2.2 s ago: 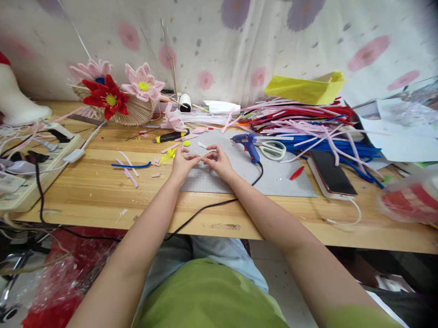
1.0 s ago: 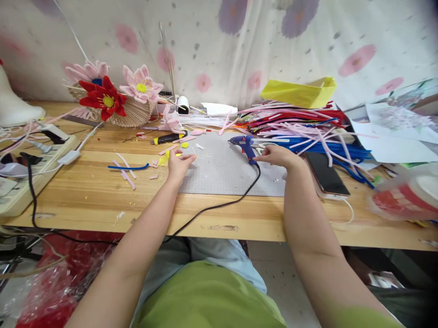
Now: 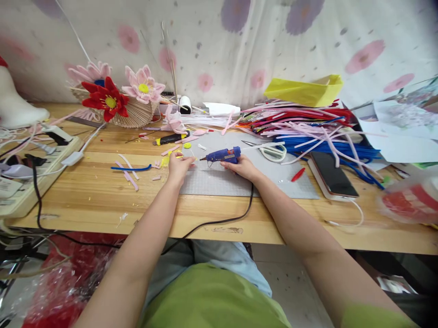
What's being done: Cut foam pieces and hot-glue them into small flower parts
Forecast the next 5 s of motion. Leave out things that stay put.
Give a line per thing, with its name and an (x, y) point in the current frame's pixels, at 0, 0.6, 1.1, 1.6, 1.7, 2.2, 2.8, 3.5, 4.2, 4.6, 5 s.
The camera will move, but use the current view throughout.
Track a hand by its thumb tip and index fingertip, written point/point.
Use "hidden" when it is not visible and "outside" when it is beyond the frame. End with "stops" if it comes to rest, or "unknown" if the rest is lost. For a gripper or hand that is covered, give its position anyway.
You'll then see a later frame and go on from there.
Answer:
blue hot glue gun: (227, 156) (224, 157) (224, 156) (225, 154) (226, 153) (235, 146) (246, 141) stops
left hand: (195, 157)/(182, 154) (196, 158)/(183, 154) (197, 158)/(184, 154) (199, 159)/(186, 154) (199, 160)/(186, 154) (198, 158)/(184, 153) (197, 158)/(184, 154) (196, 158)/(185, 154) (192, 152)/(185, 150) (189, 150)/(186, 146) (200, 160)/(200, 159)
right hand: (220, 163)/(222, 165) (218, 164)/(218, 160) (218, 163)/(218, 160) (219, 162)/(220, 160) (219, 161)/(221, 160) (226, 152)/(230, 159) (238, 146)/(247, 145) (195, 162)/(200, 162) (200, 160)/(204, 163) (204, 157)/(204, 165) (203, 153)/(203, 166)

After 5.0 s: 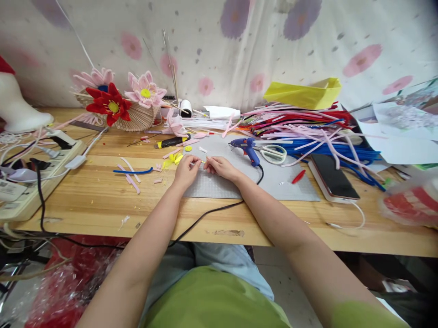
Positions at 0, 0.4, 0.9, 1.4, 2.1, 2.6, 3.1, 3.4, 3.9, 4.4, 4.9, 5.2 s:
thin white stick: (204, 162) (208, 161) (213, 159) (211, 159) (207, 159) (208, 159) (211, 157) (211, 158) (210, 158) (210, 158) hidden hidden
left hand: (201, 163)/(201, 163) (196, 161)/(197, 160) (178, 153)/(178, 150) (188, 157)/(184, 146) (185, 154)/(184, 151) (172, 150)/(167, 141) (161, 147)/(150, 144) (178, 159)/(171, 142) (178, 160)/(173, 146) (175, 156)/(167, 146) (177, 157)/(171, 146) (178, 158)/(173, 147)
right hand: (204, 157)/(204, 169) (209, 156)/(215, 165) (216, 152)/(219, 161) (208, 160)/(211, 166) (211, 160)/(211, 162) (218, 163)/(211, 159) (216, 159)/(212, 158) (217, 154)/(216, 157) (215, 154)/(215, 158) (215, 153)/(215, 160) (193, 155)/(190, 148) (186, 153)/(180, 146)

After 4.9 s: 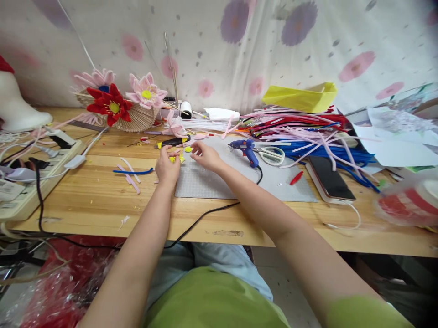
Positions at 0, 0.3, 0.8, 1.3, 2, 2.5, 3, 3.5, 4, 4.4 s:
small yellow foam piece: hidden hidden (181, 159) (194, 156) hidden hidden hidden hidden (181, 160) (181, 160)
left hand: (176, 157)/(171, 146) (178, 159)/(172, 147) (175, 159)/(169, 147) (193, 157)/(188, 149) (191, 163)/(189, 150) (190, 161)/(186, 149) (187, 158)/(182, 148) (190, 157)/(179, 149) (175, 151)/(165, 146) (167, 154)/(159, 146)
right hand: (192, 156)/(190, 149) (185, 154)/(180, 147) (195, 154)/(194, 148) (200, 155)/(200, 147) (192, 161)/(194, 162) (191, 160)/(192, 162) (189, 159)/(190, 161) (190, 158)/(190, 160) (190, 154)/(191, 157) (179, 156)/(177, 154)

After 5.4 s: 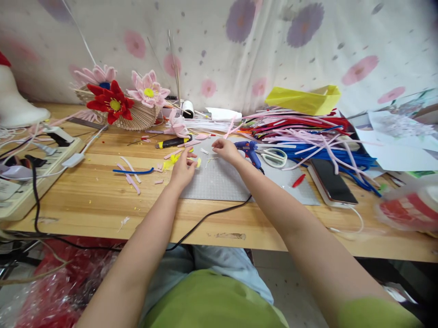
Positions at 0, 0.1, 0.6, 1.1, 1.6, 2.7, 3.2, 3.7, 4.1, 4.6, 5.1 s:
small yellow foam piece: (198, 162) (201, 165) (201, 165) (201, 158) (217, 157) (193, 150) (192, 151) (193, 149) (194, 148) (199, 151) (195, 150)
left hand: (195, 163)/(194, 147) (198, 166)/(198, 150) (198, 166)/(196, 150) (200, 158)/(194, 148) (214, 157)/(207, 152) (198, 151)/(189, 147) (193, 153)/(185, 146) (196, 147)/(188, 141) (199, 151)/(191, 145) stops
right hand: (214, 150)/(212, 147) (216, 151)/(214, 148) (210, 164)/(207, 162) (221, 162)/(220, 161) (218, 165)/(216, 157) (207, 151)/(207, 152) (207, 151)/(206, 152) (208, 152)/(205, 153) (208, 153)/(206, 154) (207, 149)/(206, 150) (206, 154)/(204, 155)

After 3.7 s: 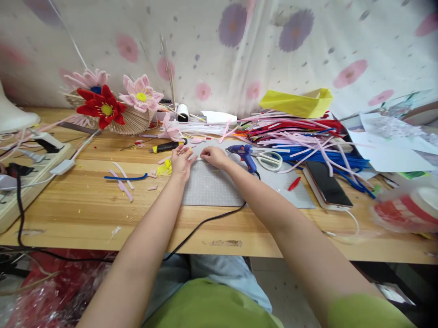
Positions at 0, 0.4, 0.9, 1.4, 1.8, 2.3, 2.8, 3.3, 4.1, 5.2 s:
small yellow foam piece: (186, 154) (186, 153) (192, 156) (188, 155) (188, 155) (197, 155) (199, 169) hidden hidden hidden
thin white stick: hidden hidden (200, 159) (202, 159) (204, 158) (206, 158) (206, 164) (205, 168) (210, 164) (204, 164)
left hand: (190, 151)/(183, 145) (193, 156)/(186, 149) (194, 156)/(186, 150) (195, 157)/(187, 150) (195, 157)/(187, 150) (197, 156)/(188, 147) (196, 172)/(199, 156) (194, 172)/(192, 148) (207, 164)/(208, 160) (197, 166)/(195, 159)
right hand: (203, 156)/(201, 157) (203, 157)/(201, 158) (202, 153)/(201, 154) (201, 158)/(199, 159) (202, 152)/(202, 153) (213, 157)/(214, 157) (212, 163)/(212, 165) (211, 167)/(210, 168) (212, 159)/(213, 161) (240, 160)/(245, 158)

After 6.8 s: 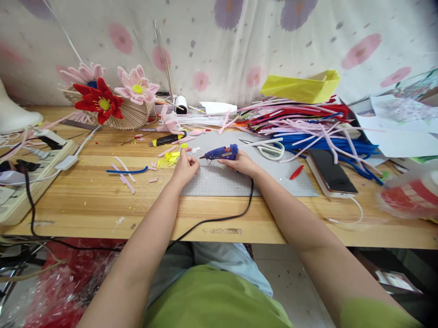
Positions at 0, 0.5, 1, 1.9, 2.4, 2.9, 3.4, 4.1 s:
blue hot glue gun: (224, 153) (224, 153) (227, 151) (242, 141) stops
small yellow foam piece: hidden hidden hidden (194, 164) (195, 165) (207, 155) stops
left hand: (198, 164)/(193, 150) (199, 165)/(193, 151) (199, 163)/(193, 151) (184, 154)/(178, 148) (184, 153)/(179, 147) (198, 159)/(192, 149) (202, 161)/(194, 151) (200, 161)/(194, 150)
right hand: (217, 161)/(221, 161) (218, 161)/(220, 161) (220, 158)/(223, 157) (233, 161)/(241, 158) (197, 165)/(197, 163) (208, 152)/(214, 150) (204, 155)/(213, 152) (206, 157)/(212, 153)

